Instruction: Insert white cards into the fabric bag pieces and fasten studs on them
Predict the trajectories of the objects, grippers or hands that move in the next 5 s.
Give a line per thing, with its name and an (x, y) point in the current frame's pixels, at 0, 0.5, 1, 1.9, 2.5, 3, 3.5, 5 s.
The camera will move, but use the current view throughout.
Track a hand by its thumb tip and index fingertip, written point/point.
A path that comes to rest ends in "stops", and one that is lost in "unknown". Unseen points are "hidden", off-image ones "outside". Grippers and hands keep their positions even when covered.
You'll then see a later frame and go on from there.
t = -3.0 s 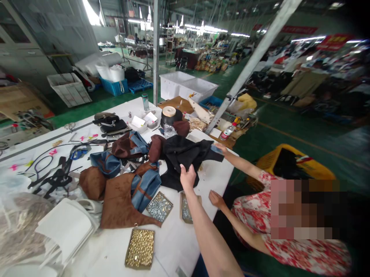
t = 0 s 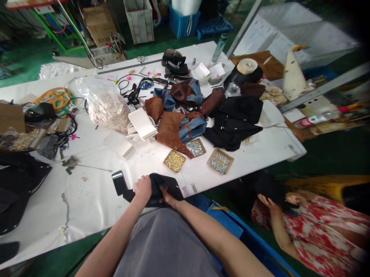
black fabric bag piece with blue lining: (157, 190) (164, 189) (160, 188) (155, 192) (150, 193) (150, 192) (150, 192) (156, 187)
white card insert: (119, 144) (119, 144) (119, 144) (119, 144) (119, 144) (120, 145) (114, 138) (152, 202)
left hand: (151, 185)/(148, 180) (161, 199)/(158, 192) (145, 190)/(146, 186) (146, 192)/(150, 188) (146, 199)/(150, 197) (145, 200)/(149, 195) (142, 199)/(146, 194) (142, 194)/(142, 190)

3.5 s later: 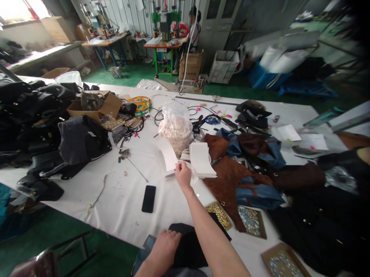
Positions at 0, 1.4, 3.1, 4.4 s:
black fabric bag piece with blue lining: (186, 245) (196, 246) (193, 239) (203, 248)
white card insert: (168, 155) (175, 254) hidden (191, 238)
left hand: (174, 246)/(180, 242) (178, 241)/(180, 237) (181, 231)/(182, 231) (187, 240)/(189, 242)
right hand: (178, 164)/(177, 166) (208, 251)/(199, 248) (192, 234)/(196, 231) unknown

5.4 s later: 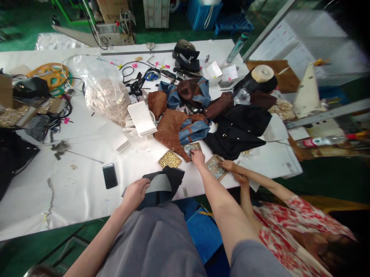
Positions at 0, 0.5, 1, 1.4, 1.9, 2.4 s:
black fabric bag piece with blue lining: (162, 187) (159, 186) (159, 187) (158, 187) (154, 191) (159, 184)
white card insert: (159, 183) (157, 182) (155, 184) (155, 184) (154, 183) (148, 184)
left hand: (148, 183)/(150, 184) (146, 181)/(149, 182) (143, 180)/(145, 180) (143, 180)/(146, 180) (143, 178)/(146, 178) (142, 177)/(144, 178)
right hand: (192, 154)/(189, 152) (193, 154)/(191, 154) (191, 153)/(191, 154) (192, 153)/(192, 153) (166, 171)/(163, 166) (147, 178)/(148, 180)

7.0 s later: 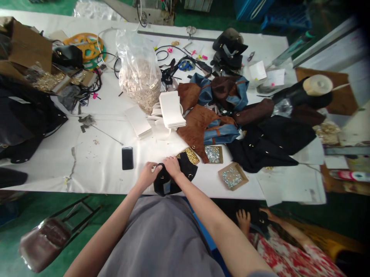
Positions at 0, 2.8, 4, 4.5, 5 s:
black fabric bag piece with blue lining: (172, 175) (187, 191) (194, 196) (193, 193) (198, 192)
left hand: (161, 168)/(159, 167) (194, 171)/(191, 163) (182, 169)/(185, 175) (188, 161)/(186, 157) unknown

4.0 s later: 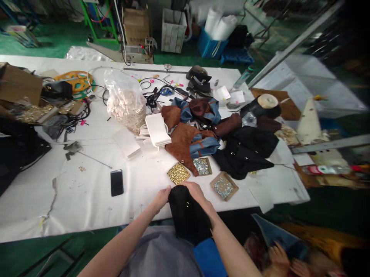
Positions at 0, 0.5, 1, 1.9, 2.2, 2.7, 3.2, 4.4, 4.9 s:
black fabric bag piece with blue lining: (187, 213) (187, 211) (191, 208) (208, 212) (207, 216) (204, 217) (202, 216) hidden (172, 207)
left hand: (171, 186)/(176, 192) (178, 177)/(176, 173) unknown
right hand: (183, 188)/(182, 191) (185, 189)/(182, 191) (189, 188)/(184, 188) (215, 197)/(208, 194) (215, 198)/(208, 195) (211, 199)/(205, 195) (208, 199)/(202, 192) unknown

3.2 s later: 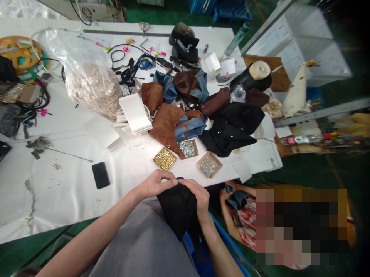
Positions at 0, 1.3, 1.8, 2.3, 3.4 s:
black fabric bag piece with blue lining: (179, 208) hidden (158, 192) (165, 192) (162, 190)
left hand: (179, 183)/(179, 189) (133, 180)/(134, 186) (153, 207)/(146, 185) (163, 194)/(154, 184) (143, 178)/(143, 181)

